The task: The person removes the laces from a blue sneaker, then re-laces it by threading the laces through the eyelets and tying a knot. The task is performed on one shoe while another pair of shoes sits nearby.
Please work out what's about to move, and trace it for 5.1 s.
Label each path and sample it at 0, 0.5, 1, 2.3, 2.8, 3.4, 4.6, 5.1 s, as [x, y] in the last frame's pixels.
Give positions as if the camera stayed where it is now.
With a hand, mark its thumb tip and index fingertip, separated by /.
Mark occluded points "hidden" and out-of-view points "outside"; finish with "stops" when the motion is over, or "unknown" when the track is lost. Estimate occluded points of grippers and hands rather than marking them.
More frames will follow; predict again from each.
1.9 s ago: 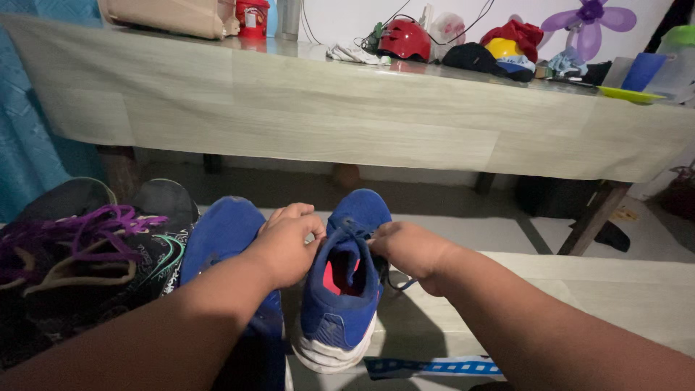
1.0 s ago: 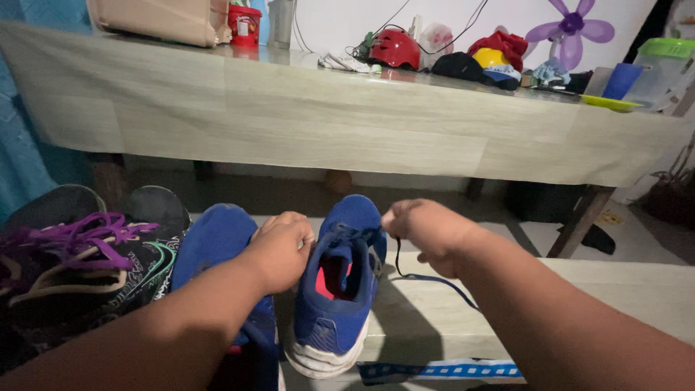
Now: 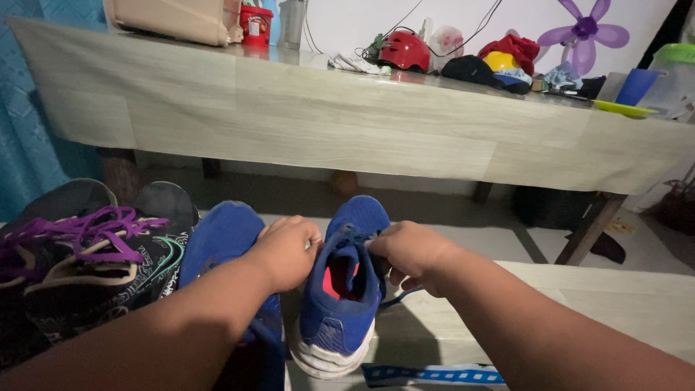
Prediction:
blue sneaker: [342, 286] [340, 284] [341, 286] [344, 283] [355, 293] stops
dark blue shoelace: [378, 248] [387, 252] [380, 249] [363, 242] [363, 241] [357, 236] [365, 237] [346, 236]
left hand: [317, 245]/[315, 245] [319, 242]/[315, 240] [317, 245]/[316, 245] [335, 233]/[313, 222] [332, 249]/[334, 229] [338, 251]/[332, 232] [321, 237]/[323, 239] [296, 219]/[287, 211]
right hand: [369, 246]/[372, 262] [382, 226]/[380, 240] [360, 246]/[368, 250] [359, 268]/[375, 256] [373, 264]/[379, 262] [368, 248]/[376, 251] [380, 241]/[386, 237] [366, 250]/[371, 250]

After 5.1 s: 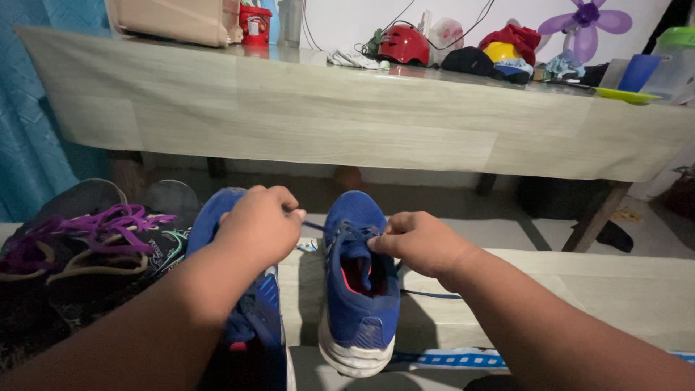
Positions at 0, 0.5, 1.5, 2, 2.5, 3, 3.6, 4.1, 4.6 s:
blue sneaker: [245, 302] [246, 302] [252, 282] [263, 269] stops
dark blue shoelace: [350, 230] [356, 237] [356, 237] [356, 237] [368, 239] [366, 240] [374, 241] [406, 226] [455, 158]
left hand: [301, 215]/[291, 207] [280, 248]/[247, 193] [284, 219]/[261, 207] [342, 214]/[327, 186] [361, 248]/[347, 238] [357, 226]/[337, 243] [355, 230]/[331, 243] [360, 238]/[333, 245] [360, 238]/[333, 245]
right hand: [370, 244]/[375, 244] [369, 247]/[379, 254] [366, 257]/[372, 249] [368, 257]/[373, 252] [369, 254]/[367, 249] [368, 255]/[368, 248] [372, 255]/[378, 252] [406, 195]/[409, 214] [503, 91]/[497, 92]

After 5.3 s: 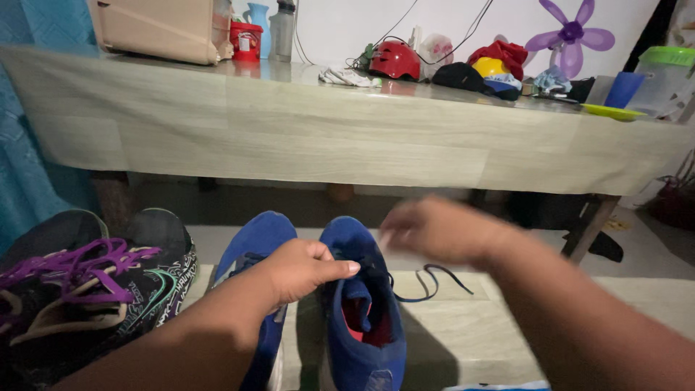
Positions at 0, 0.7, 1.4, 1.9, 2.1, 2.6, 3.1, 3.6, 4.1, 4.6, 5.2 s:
blue sneaker: [364, 308] [360, 312] [366, 317] [363, 323] [357, 330] stops
dark blue shoelace: [426, 278] [364, 268] [425, 200] [449, 184] [445, 184] [441, 195] [448, 194] [432, 222] [420, 229] [392, 186] [356, 166]
left hand: [356, 268]/[329, 277] [353, 268]/[328, 277] [357, 273]/[330, 280] [360, 279]/[332, 278] [340, 245]/[332, 242] [267, 96]/[269, 99] [142, 21]/[154, 44] [346, 175]/[330, 173] [418, 217]/[400, 234] [359, 192]/[357, 209] [279, 142]/[280, 166]
right hand: [388, 244]/[381, 234] [366, 279]/[379, 287] [444, 155]/[458, 172] [509, 105]/[503, 125] [510, 116]/[498, 128] [505, 124]/[495, 132] [517, 113]/[506, 128] [458, 140]/[456, 141] [433, 141]/[428, 143] [450, 139]/[440, 139] [421, 179]/[403, 185]

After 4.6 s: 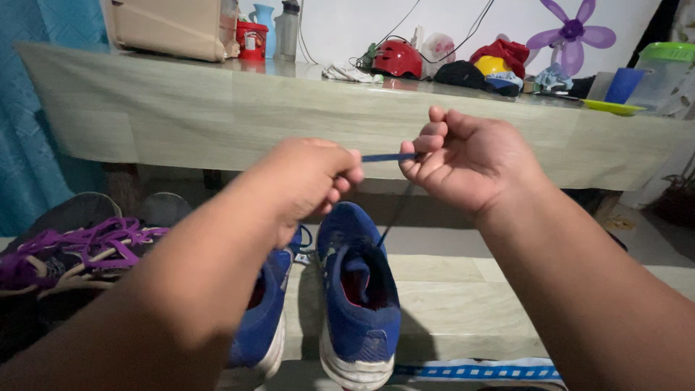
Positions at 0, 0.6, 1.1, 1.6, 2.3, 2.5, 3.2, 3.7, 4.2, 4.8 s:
dark blue shoelace: [389, 157] [355, 137] [346, 163] [338, 148] [325, 157] [292, 190] [361, 204] [370, 167] [344, 166] [361, 199]
left hand: [357, 162]/[356, 179] [282, 113]/[283, 135] [341, 154]/[330, 173] [305, 143]/[301, 167] [228, 121]/[232, 143] [264, 142]/[266, 156] [359, 176]/[353, 185] [323, 160]/[315, 160] [258, 146]/[249, 152] [356, 193]/[351, 202]
right hand: [444, 113]/[435, 113] [418, 154]/[401, 159] [348, 180]/[322, 146] [375, 186]/[360, 138] [398, 209]/[390, 177] [398, 187]/[389, 170] [369, 177]/[355, 181] [392, 179]/[395, 179] [413, 191]/[418, 195] [360, 193]/[344, 193]

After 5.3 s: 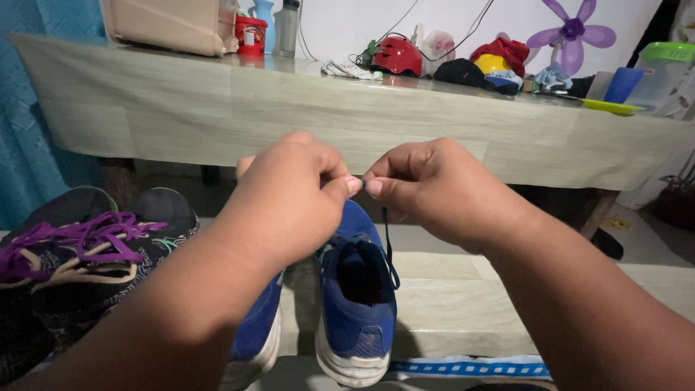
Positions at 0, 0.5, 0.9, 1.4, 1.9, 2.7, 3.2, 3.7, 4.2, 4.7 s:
dark blue shoelace: [364, 185] [360, 168] [347, 154] [341, 166] [349, 190] [358, 194] [361, 180] [340, 155] [325, 188] [371, 200]
left hand: [357, 183]/[342, 191] [309, 158]/[296, 164] [253, 132]/[245, 136] [250, 134]/[239, 142] [331, 174]/[316, 176] [352, 187]/[351, 185] [341, 177]/[337, 171] [251, 148]/[245, 149] [258, 157]/[253, 155] [360, 176]/[360, 177]
right hand: [365, 182]/[362, 192] [391, 174]/[396, 184] [413, 170]/[419, 179] [410, 172]/[413, 180] [381, 172]/[368, 168] [357, 185]/[346, 194] [366, 182]/[373, 195] [399, 170]/[404, 179] [406, 170]/[400, 170] [370, 172]/[353, 177]

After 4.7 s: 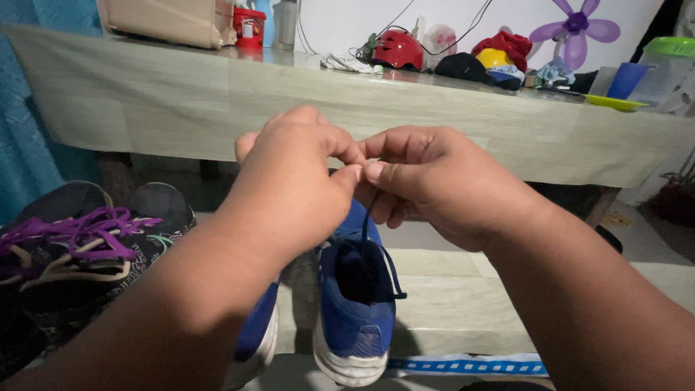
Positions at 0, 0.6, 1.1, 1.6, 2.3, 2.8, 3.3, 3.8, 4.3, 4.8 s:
dark blue shoelace: [369, 195] [373, 192] [354, 169] [332, 160] [333, 182] [367, 191] [377, 185] [364, 169] [332, 155] [322, 179]
left hand: [357, 171]/[357, 172] [361, 182]/[362, 177] [316, 165]/[313, 165] [242, 147]/[235, 145] [306, 167]/[303, 165] [357, 181]/[357, 183] [368, 184]/[368, 182] [322, 166]/[317, 165] [234, 140]/[230, 142] [294, 166]/[293, 163]
right hand: [367, 167]/[350, 172] [367, 175]/[365, 187] [373, 173]/[380, 185] [388, 172]/[397, 189] [386, 162]/[379, 166] [367, 176]/[356, 181] [374, 178]/[377, 193] [390, 174]/[395, 185] [393, 167]/[402, 179] [386, 165]/[388, 172]

